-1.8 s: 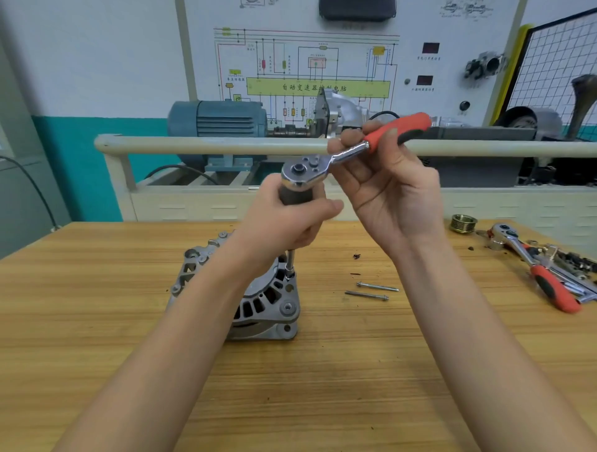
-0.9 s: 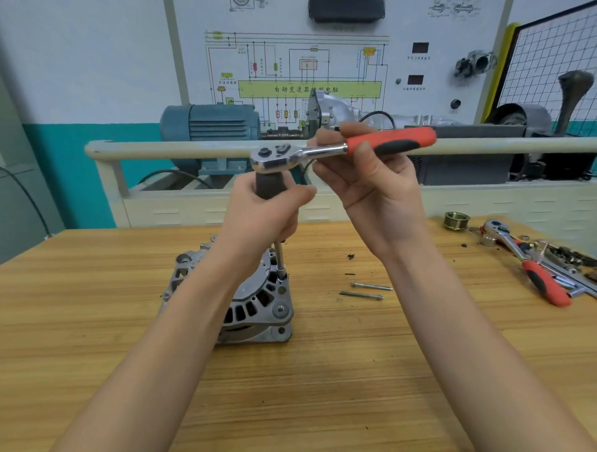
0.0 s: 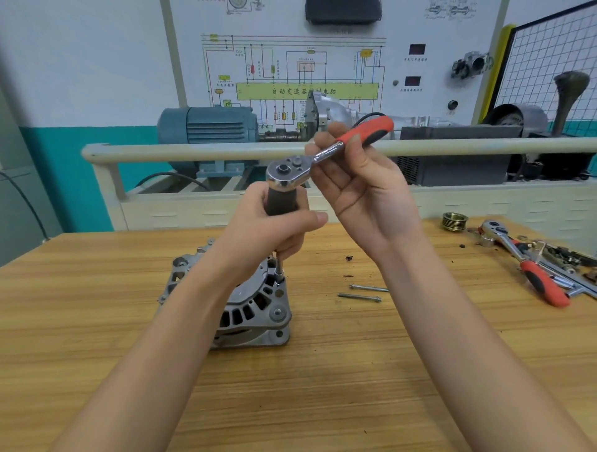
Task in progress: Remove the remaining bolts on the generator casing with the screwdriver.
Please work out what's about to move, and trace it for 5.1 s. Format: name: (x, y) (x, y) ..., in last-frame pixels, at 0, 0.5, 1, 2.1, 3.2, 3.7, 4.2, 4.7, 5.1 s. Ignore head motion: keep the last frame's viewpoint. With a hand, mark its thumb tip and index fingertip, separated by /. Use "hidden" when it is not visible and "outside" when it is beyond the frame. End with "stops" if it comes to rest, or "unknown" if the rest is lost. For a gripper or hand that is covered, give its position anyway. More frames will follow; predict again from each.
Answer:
black-handled socket screwdriver: (280, 222) (273, 218) (267, 215) (278, 220) (281, 223) (274, 218) (265, 212) (277, 222) (277, 221)
left hand: (325, 215)/(296, 231) (318, 208)/(288, 224) (304, 194)/(276, 214) (319, 197)/(294, 221) (333, 221)/(300, 233) (318, 207)/(289, 223) (299, 185)/(277, 207) (328, 204)/(293, 227) (327, 215)/(296, 228)
right hand: (344, 141)/(326, 134) (345, 147)/(324, 134) (335, 166)/(328, 144) (352, 143)/(337, 128) (354, 137)/(323, 128) (352, 139)/(327, 128) (340, 149)/(322, 138) (350, 142)/(326, 135) (347, 143)/(321, 136)

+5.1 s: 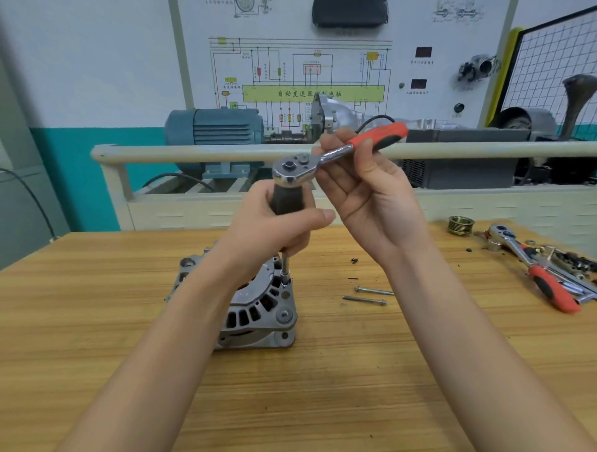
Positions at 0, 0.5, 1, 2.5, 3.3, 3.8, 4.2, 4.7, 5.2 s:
red-handled ratchet wrench: (343, 150) (345, 154) (338, 152) (354, 158) (356, 155) (356, 155) (351, 150) (354, 149) (353, 159)
black-handled socket screwdriver: (286, 223) (276, 217) (283, 226) (277, 215) (281, 218) (283, 220) (296, 225) (289, 219) (277, 214)
left hand: (336, 218)/(305, 230) (317, 198)/(290, 217) (333, 220)/(296, 236) (308, 188)/(288, 208) (320, 195)/(299, 220) (325, 188)/(302, 216) (344, 217)/(316, 234) (332, 209)/(306, 224) (314, 193)/(293, 215)
right hand: (356, 146)/(331, 139) (351, 153)/(332, 138) (352, 146)/(328, 140) (346, 164)/(338, 146) (369, 149)/(353, 137) (366, 150)/(356, 142) (366, 144)/(342, 136) (368, 144)/(351, 137) (362, 162)/(347, 142)

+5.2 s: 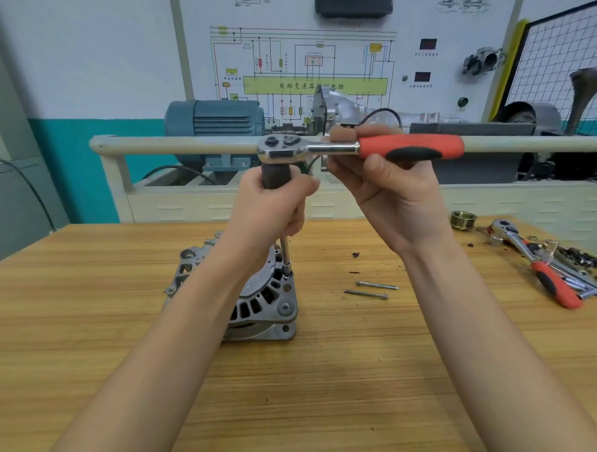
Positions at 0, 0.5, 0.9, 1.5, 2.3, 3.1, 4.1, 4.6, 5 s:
black-handled socket screwdriver: (280, 205) (290, 210) (293, 211) (298, 213) (298, 213) (290, 213) (284, 208) (276, 203) (286, 208)
left hand: (317, 184)/(296, 205) (333, 193)/(307, 213) (338, 205)/(312, 222) (346, 207)/(317, 224) (349, 192)/(321, 213) (342, 195)/(305, 217) (335, 195)/(304, 207) (311, 164)/(299, 179) (338, 196)/(304, 208)
right hand: (369, 150)/(353, 129) (374, 135)/(358, 130) (370, 135)/(346, 128) (368, 139)/(348, 129) (388, 124)/(354, 115) (370, 131)/(342, 125) (364, 143)/(350, 130) (349, 149)/(342, 132) (381, 125)/(346, 117)

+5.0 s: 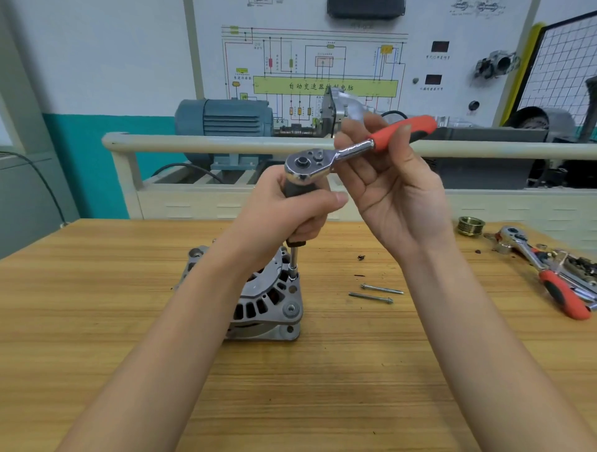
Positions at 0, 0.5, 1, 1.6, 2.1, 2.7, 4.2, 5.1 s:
black-handled socket screwdriver: (296, 212) (299, 216) (293, 209) (295, 216) (285, 204) (283, 203) (290, 209) (292, 212)
left hand: (347, 202)/(314, 212) (351, 215)/(320, 227) (339, 202)/(311, 214) (347, 211)/(317, 225) (316, 181)/(297, 198) (319, 178)/(296, 196) (338, 204)/(304, 215) (339, 202)/(310, 216)
right hand: (392, 133)/(357, 123) (380, 137)/(348, 130) (384, 137)/(359, 128) (387, 143)/(367, 129) (375, 156)/(366, 138) (364, 158)/(355, 137) (371, 140)/(353, 134) (366, 144)/(350, 136)

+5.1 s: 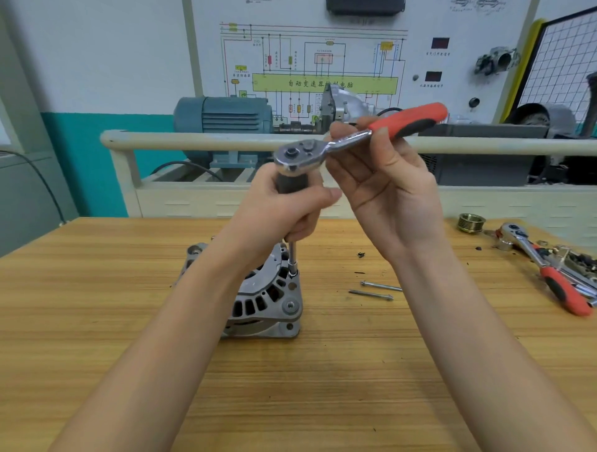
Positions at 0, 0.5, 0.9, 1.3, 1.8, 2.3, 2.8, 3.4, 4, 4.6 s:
black-handled socket screwdriver: (291, 207) (303, 214) (291, 202) (297, 208) (301, 214) (298, 212) (286, 202) stops
left hand: (339, 197)/(309, 211) (350, 210)/(324, 224) (329, 184)/(307, 199) (344, 199)/(316, 215) (356, 206)/(321, 221) (350, 210)/(318, 219) (329, 186)/(302, 200) (322, 186)/(294, 200) (329, 189)/(302, 203) (325, 183)/(297, 200)
right hand: (366, 137)/(350, 128) (372, 134)/(347, 125) (376, 124)/(359, 118) (396, 120)/(370, 114) (390, 126)/(362, 119) (379, 125)/(350, 127) (377, 130)/(359, 123) (355, 134)/(350, 127) (358, 134)/(359, 120) (351, 141)/(353, 126)

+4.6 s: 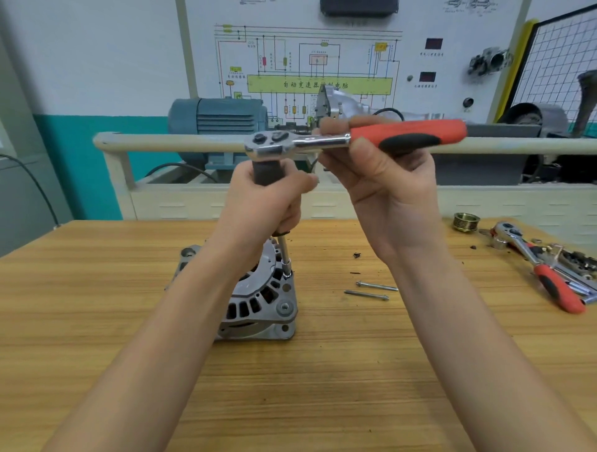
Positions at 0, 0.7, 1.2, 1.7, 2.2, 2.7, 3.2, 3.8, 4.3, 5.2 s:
black-handled socket screwdriver: (275, 202) (279, 204) (272, 200) (292, 217) (286, 211) (284, 206) (282, 206) (278, 199) (283, 209) (285, 201)
left hand: (317, 184)/(289, 201) (323, 189)/(294, 205) (307, 173)/(283, 188) (346, 219)/(315, 224) (339, 207)/(304, 219) (336, 204)/(301, 213) (328, 195)/(299, 210) (312, 173)/(289, 192) (329, 188)/(304, 208) (329, 185)/(306, 199)
right hand: (341, 141)/(343, 127) (358, 137)/(348, 124) (335, 151)/(344, 137) (364, 130)/(343, 121) (360, 134)/(344, 125) (360, 136)/(345, 121) (352, 142)/(352, 120) (361, 120)/(342, 111) (378, 127)/(366, 114) (368, 126)/(359, 111)

